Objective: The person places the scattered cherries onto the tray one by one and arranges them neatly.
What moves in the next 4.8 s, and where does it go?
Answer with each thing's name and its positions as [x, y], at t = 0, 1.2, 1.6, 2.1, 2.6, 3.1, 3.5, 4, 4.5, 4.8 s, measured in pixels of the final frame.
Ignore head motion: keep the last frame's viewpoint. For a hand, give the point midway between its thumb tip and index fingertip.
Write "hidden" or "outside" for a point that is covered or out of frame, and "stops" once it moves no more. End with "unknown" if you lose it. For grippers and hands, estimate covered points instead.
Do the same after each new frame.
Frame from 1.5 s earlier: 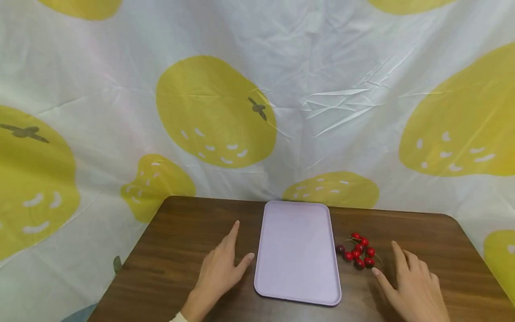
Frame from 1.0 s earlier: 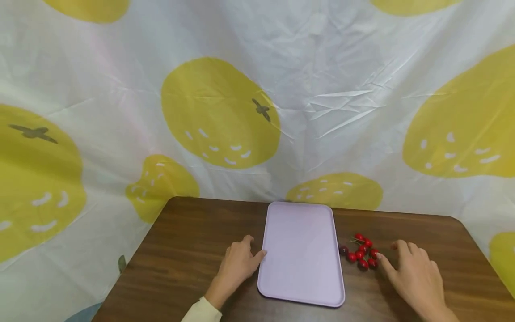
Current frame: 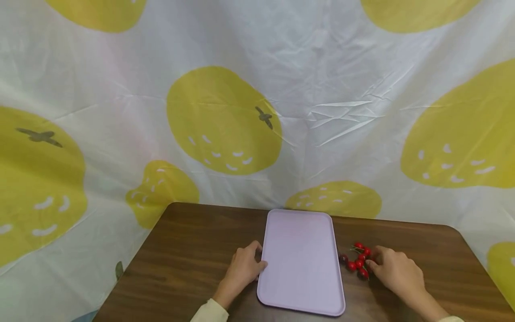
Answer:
red cherry: [373, 260] [335, 236] [317, 230] [302, 228] [291, 225] [287, 223] stops
right hand: [365, 255] [329, 233] [312, 228] [300, 226] [290, 223] [287, 221] [289, 222] [288, 222] [303, 231] [323, 233]

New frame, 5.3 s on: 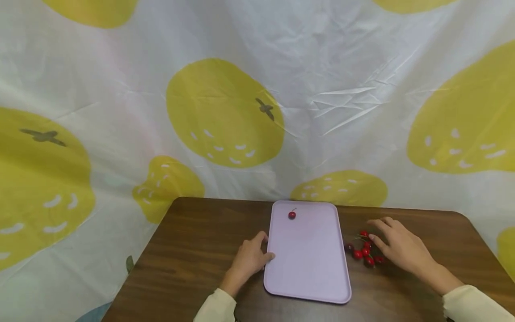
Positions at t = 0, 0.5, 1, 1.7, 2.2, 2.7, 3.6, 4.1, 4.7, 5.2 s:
red cherry: [374, 241] [374, 241] [373, 239] [378, 232] [364, 227] [338, 220] [307, 213] [304, 216] stops
right hand: [363, 226] [369, 235] [368, 235] [372, 229] [358, 224] [335, 218] [308, 210] [305, 211] [302, 214] [301, 215]

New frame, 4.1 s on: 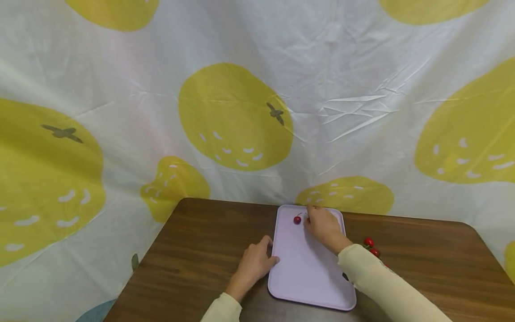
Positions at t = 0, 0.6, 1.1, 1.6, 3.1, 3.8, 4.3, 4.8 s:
red cherry: [369, 241] [369, 241] [369, 241] [369, 241] [369, 241] [368, 241] [363, 233] [338, 228]
right hand: [310, 215] [307, 218] [306, 219] [307, 212] [364, 238] [364, 239] [358, 231] [335, 226]

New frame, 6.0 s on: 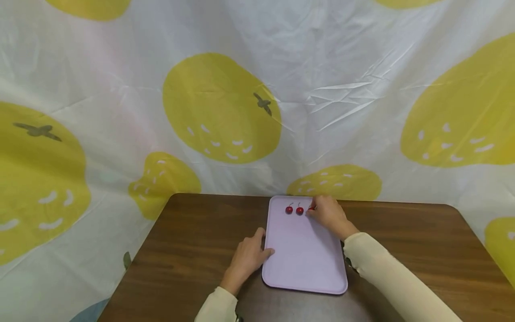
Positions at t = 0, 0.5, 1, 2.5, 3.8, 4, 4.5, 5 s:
red cherry: hidden hidden hidden [363, 236] [311, 219] [304, 221] [294, 225] [290, 225]
right hand: [310, 209] [308, 209] [326, 195] [359, 235] [311, 218] [304, 219] [295, 223] [291, 223]

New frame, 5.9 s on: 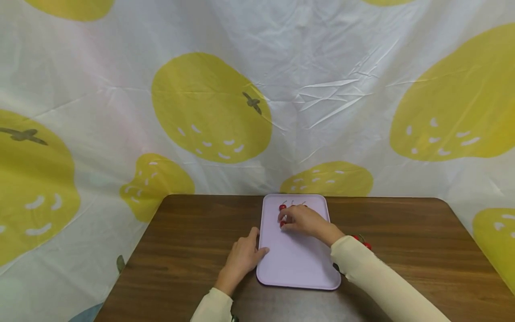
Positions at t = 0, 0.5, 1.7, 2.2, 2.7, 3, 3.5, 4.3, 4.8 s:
dark red cherry: [338, 236] [338, 236] [338, 236] [338, 236] [338, 235] [339, 228] [320, 221] [298, 225] [295, 225]
right hand: [283, 222] [288, 219] [337, 235] [335, 233] [335, 232] [335, 226] [319, 219] [297, 223] [295, 223]

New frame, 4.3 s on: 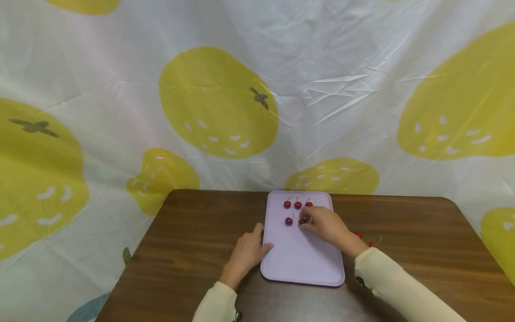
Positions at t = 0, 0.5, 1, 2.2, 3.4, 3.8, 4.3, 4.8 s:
red cherry: [359, 235] [359, 235] [359, 235] [359, 235] [358, 231] [355, 223] [328, 221] [311, 222]
right hand: [302, 220] [299, 220] [299, 220] [346, 230] [353, 229] [351, 221] [327, 219] [311, 219]

